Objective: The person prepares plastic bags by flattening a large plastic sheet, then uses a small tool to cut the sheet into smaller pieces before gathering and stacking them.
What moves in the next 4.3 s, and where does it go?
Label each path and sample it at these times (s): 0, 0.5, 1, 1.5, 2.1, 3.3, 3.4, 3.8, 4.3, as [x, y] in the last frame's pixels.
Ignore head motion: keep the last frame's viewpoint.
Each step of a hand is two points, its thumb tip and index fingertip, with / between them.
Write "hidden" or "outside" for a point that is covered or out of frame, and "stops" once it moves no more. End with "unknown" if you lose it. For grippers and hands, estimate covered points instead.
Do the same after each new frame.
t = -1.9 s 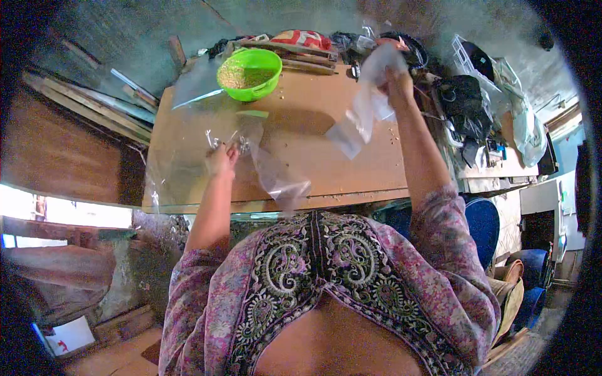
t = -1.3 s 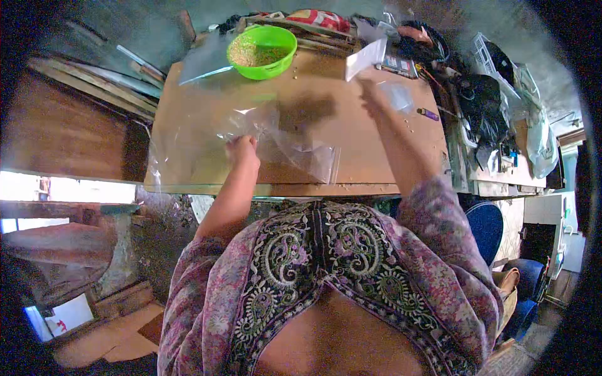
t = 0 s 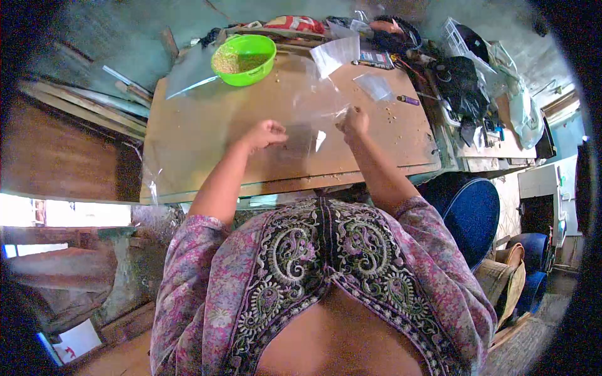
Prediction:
large clear plastic sheet: [307, 108] [305, 134] [306, 136] [300, 136] [286, 140] [303, 138] stops
left hand: [283, 126]/[280, 127] [279, 139]/[281, 138] [266, 114]/[263, 111] [258, 97]/[249, 87] [263, 160]/[256, 138] [268, 136]/[258, 117] [264, 137]/[253, 118] [324, 143]/[324, 120] [332, 147]/[334, 125]
right hand: [349, 102]/[345, 105] [340, 125]/[336, 113] [357, 132]/[355, 135] [352, 150]/[352, 157] [324, 140]/[333, 122] [348, 128]/[357, 111] [355, 126]/[364, 109] [375, 99]/[378, 88] [377, 95]/[376, 95]

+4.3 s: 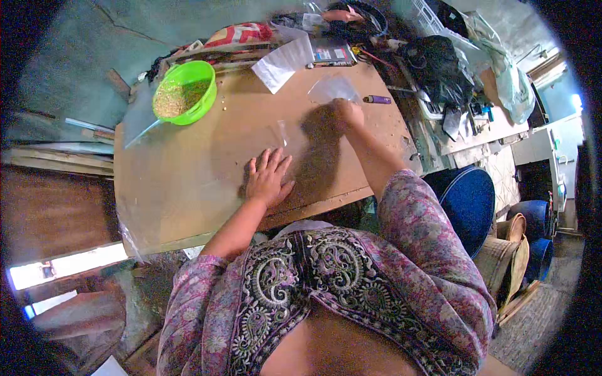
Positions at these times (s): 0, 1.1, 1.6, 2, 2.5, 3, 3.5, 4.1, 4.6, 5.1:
small clear plastic bag: [335, 92] [256, 143] [238, 157] [291, 122] [329, 109] [335, 92] [338, 94] [338, 94] [338, 94] hidden
small clear plastic bag: hidden [261, 145] [305, 143] [343, 162] [354, 159] [342, 159] [353, 142] [302, 142] [274, 140] [269, 155]
small clear plastic bag: hidden [262, 143] [309, 141] [344, 161] [354, 159] [342, 160] [353, 143] [310, 140] [302, 151] [331, 96]
left hand: [291, 179]/[289, 154] [244, 144]/[255, 144] [234, 158]/[234, 158] [293, 114]/[296, 117] [349, 122]/[330, 107] [326, 95]/[314, 73] [356, 144]/[360, 123] [289, 130]/[292, 136] [271, 136]/[274, 134] [258, 149]/[258, 144]
right hand: [338, 103]/[336, 102] [279, 139]/[281, 138] [317, 127]/[316, 125] [355, 146]/[354, 150] [367, 141]/[369, 139] [354, 144]/[359, 146] [363, 126]/[361, 131] [324, 127]/[328, 128] [306, 140]/[308, 140] [335, 93]/[333, 82]

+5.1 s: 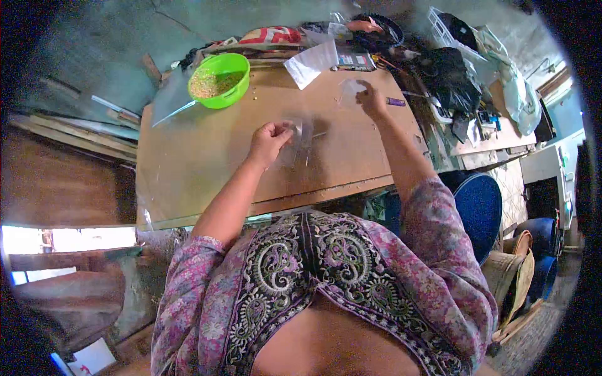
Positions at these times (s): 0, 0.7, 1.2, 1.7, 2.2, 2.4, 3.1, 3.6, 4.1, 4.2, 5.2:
small clear plastic bag: [297, 134] [300, 146] hidden hidden hidden hidden hidden hidden hidden hidden hidden
left hand: [289, 128]/[289, 124] [301, 140]/[301, 133] [271, 153]/[277, 145] [324, 148]/[328, 131] [335, 146]/[338, 131] [337, 146]/[338, 129] [337, 146]/[335, 129] stops
right hand: [357, 90]/[355, 81] [321, 123]/[319, 127] [344, 142]/[338, 139] [348, 163]/[351, 146] [355, 156]/[359, 143] [354, 156]/[360, 141] [354, 155]/[361, 139] [353, 155]/[359, 136] [354, 154]/[361, 135] [355, 155]/[362, 135] [421, 150]/[429, 154]

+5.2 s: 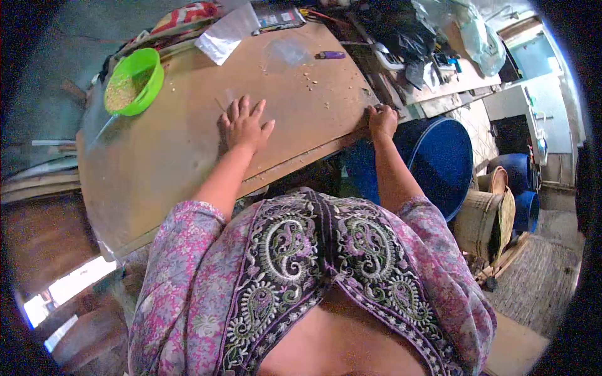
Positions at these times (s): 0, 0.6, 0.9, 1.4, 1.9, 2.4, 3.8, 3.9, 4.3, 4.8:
small dark cutting blade: [375, 109] [354, 98] [287, 104] [279, 109] [279, 109] [279, 108] [287, 101] [297, 99] [309, 103] [305, 103]
left hand: [269, 120]/[260, 97] [268, 119]/[260, 98] [265, 121]/[260, 98] [266, 122]/[261, 97] [266, 123]/[261, 98] [266, 122]/[261, 98] [264, 124]/[260, 97] [266, 119]/[257, 95] [188, 132]/[179, 120] [180, 196]/[171, 178]
right hand: [371, 104]/[381, 107] [358, 100]/[360, 100] [295, 104]/[294, 101] [286, 111]/[285, 104] [287, 111]/[285, 105] [287, 110]/[286, 105] [286, 107]/[285, 100] [303, 101]/[304, 100] [310, 104]/[312, 105] [304, 104]/[310, 102]

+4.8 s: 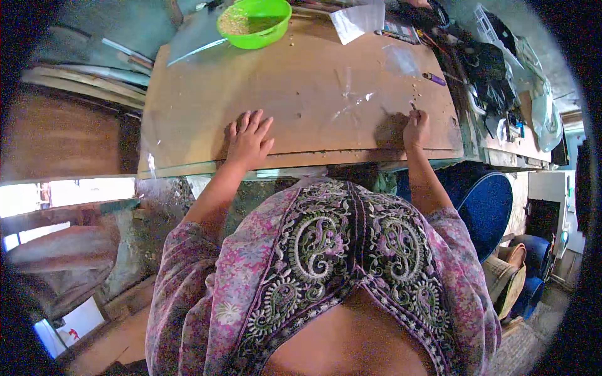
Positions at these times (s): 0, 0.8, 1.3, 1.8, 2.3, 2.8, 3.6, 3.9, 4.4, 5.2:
small dark cutting blade: [414, 107] [412, 106] [411, 105] [410, 106] [410, 106] [410, 106] [285, 91] [250, 103] stops
left hand: [270, 138]/[269, 117] [264, 118]/[260, 97] [249, 118]/[242, 98] [248, 116]/[248, 99] [247, 116]/[251, 98] [249, 115]/[252, 98] [250, 116]/[248, 96] [242, 117]/[249, 95] stops
right hand: [412, 108]/[416, 109] [413, 109]/[413, 109] [410, 110]/[412, 110] [412, 111]/[414, 110] [413, 110]/[414, 111] [413, 109]/[415, 108] [298, 94]/[301, 92] [262, 101]/[265, 99] [261, 103]/[262, 99] [261, 102]/[261, 98]

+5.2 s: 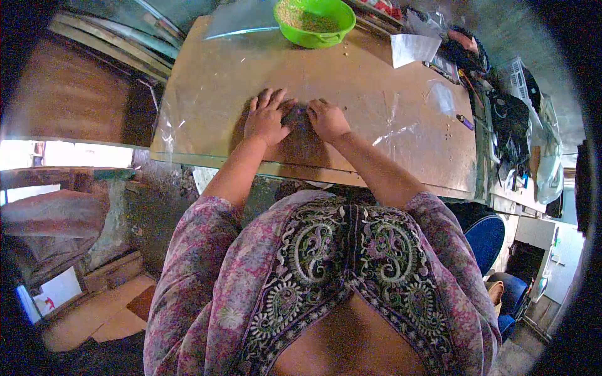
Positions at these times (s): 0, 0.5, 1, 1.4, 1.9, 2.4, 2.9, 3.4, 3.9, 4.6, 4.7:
large clear plastic sheet: [365, 126] [365, 126] [365, 126] [365, 126] [365, 126] [365, 126] [366, 116] [367, 118] [311, 97] [307, 106] [307, 106]
small dark cutting blade: [303, 106] [302, 107] [301, 108] [379, 97] [479, 183] [479, 180] stops
left hand: [288, 122]/[295, 100] [288, 120]/[296, 99] [292, 118]/[296, 99] [291, 116]/[295, 94] [316, 95]/[310, 77] [306, 88]/[302, 78] [303, 87]/[301, 82] [300, 108]/[301, 100] [324, 103]/[320, 78] [322, 118]/[315, 86] [322, 120]/[313, 88]
right hand: [309, 108]/[309, 103] [309, 108]/[310, 106] [310, 109]/[308, 102] [376, 102]/[374, 98] [476, 179]/[476, 182] [473, 176]/[477, 180] [406, 114]/[411, 92] [405, 93]/[406, 90] [362, 81]/[362, 64] [325, 111]/[336, 85] [325, 110]/[336, 84]

